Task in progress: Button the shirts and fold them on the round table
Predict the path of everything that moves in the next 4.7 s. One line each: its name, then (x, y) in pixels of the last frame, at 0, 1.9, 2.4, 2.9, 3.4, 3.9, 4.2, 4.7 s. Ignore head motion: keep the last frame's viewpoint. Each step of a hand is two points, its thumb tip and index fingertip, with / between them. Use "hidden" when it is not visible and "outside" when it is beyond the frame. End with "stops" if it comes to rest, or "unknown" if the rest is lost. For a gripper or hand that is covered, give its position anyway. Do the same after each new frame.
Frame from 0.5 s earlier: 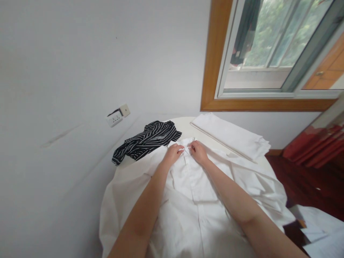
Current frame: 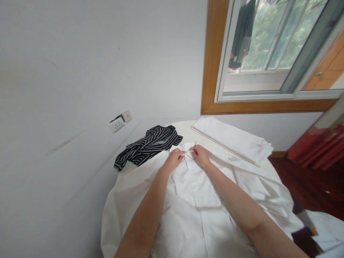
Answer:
white long-sleeved shirt: (195, 201) (198, 204) (200, 206) (198, 211) (197, 206) stops

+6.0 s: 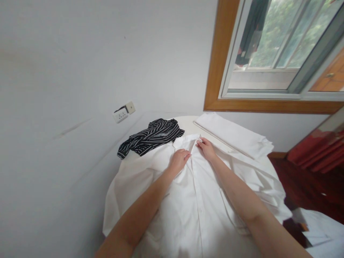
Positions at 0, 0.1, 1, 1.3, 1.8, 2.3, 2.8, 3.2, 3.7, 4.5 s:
white long-sleeved shirt: (195, 193) (195, 192) (193, 192) (193, 194) (195, 195) (195, 197) (195, 198) (195, 198) (194, 198) (194, 201)
left hand: (190, 155)/(190, 156) (190, 156)/(190, 157) (191, 170)/(193, 170) (190, 170)/(194, 169) (192, 171)/(195, 169) (193, 171)/(193, 169) (192, 171)/(193, 168) (193, 173)/(193, 170) (187, 164)/(186, 163) (189, 181)/(192, 178)
right hand: (198, 141)/(197, 141) (199, 140)/(198, 140) (197, 169)/(188, 164) (196, 166)/(195, 166) (197, 163)/(196, 165) (197, 166)/(195, 168) (198, 167)/(197, 171) (198, 168)/(198, 172) (201, 163)/(201, 168) (200, 178)/(195, 169)

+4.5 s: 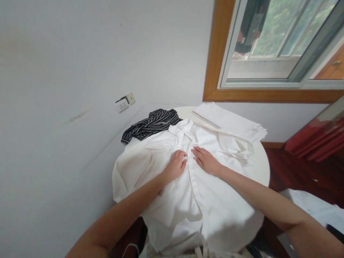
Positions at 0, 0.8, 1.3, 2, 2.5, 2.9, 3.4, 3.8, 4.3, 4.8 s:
white long-sleeved shirt: (190, 177) (189, 172) (189, 169) stops
left hand: (185, 161)/(188, 158) (181, 153)/(185, 151) (187, 155)/(190, 154) (189, 157)/(190, 157) (189, 157)/(190, 158) (187, 154)/(185, 157) (192, 174)/(195, 175) (192, 176)/(193, 178) stops
right hand: (195, 159)/(191, 151) (193, 156)/(188, 154) (194, 153)/(192, 154) (194, 157)/(191, 156) (193, 157)/(190, 156) (194, 157)/(197, 159) (199, 144)/(197, 146) (202, 146)/(200, 147) (194, 181)/(194, 176) (199, 179)/(199, 178)

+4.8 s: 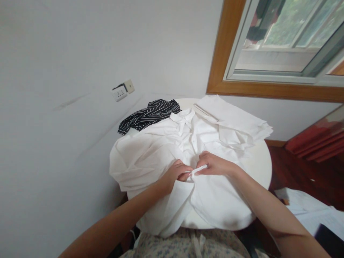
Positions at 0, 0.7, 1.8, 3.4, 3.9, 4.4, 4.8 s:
white long-sleeved shirt: (190, 166) (190, 167) (186, 166) (147, 137) (136, 114) (146, 117) (141, 117)
left hand: (190, 174)/(192, 175) (190, 174)/(190, 177) (173, 125)/(169, 124) (141, 133)/(147, 114) unknown
right hand: (197, 176)/(197, 175) (197, 169)/(195, 169) (196, 123)/(199, 121) unknown

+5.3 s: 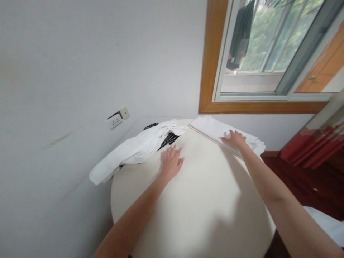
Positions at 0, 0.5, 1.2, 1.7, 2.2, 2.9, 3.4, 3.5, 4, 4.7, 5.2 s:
white shirt with chest pocket: (227, 134) (228, 134) (222, 136) (210, 176) (199, 180) (200, 203) (213, 246) (212, 233) (202, 211) (198, 197) (196, 198)
left hand: (181, 157)/(180, 147) (181, 160)/(181, 154) (177, 156)/(178, 151) (181, 166)/(178, 158) (157, 190)/(157, 194) (183, 185)/(186, 179) (179, 163)/(179, 164) (177, 148)/(176, 149) (182, 149)/(187, 144) (181, 148)/(184, 144) (182, 148)/(185, 141)
right hand: (222, 137)/(229, 132) (220, 141)/(224, 137) (229, 135)/(226, 138) (214, 182)/(213, 167) (220, 186)/(217, 182) (228, 193)/(221, 186) (220, 156)/(220, 160) (212, 141)/(211, 143) (193, 153)/(190, 151) (188, 143)/(186, 139) (191, 146)/(189, 142)

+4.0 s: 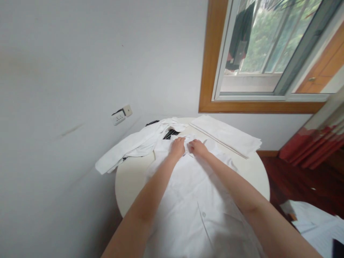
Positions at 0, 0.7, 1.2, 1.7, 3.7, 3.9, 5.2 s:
left hand: (181, 144)/(186, 139) (181, 143)/(183, 140) (182, 143)/(185, 137) (183, 143)/(185, 142) (187, 148)/(187, 149) stops
right hand: (192, 147)/(189, 146) (187, 139)/(186, 135) (190, 141)/(188, 138) (191, 140)/(189, 139) (197, 137)/(195, 135) (197, 137)/(195, 136) (204, 166)/(202, 169)

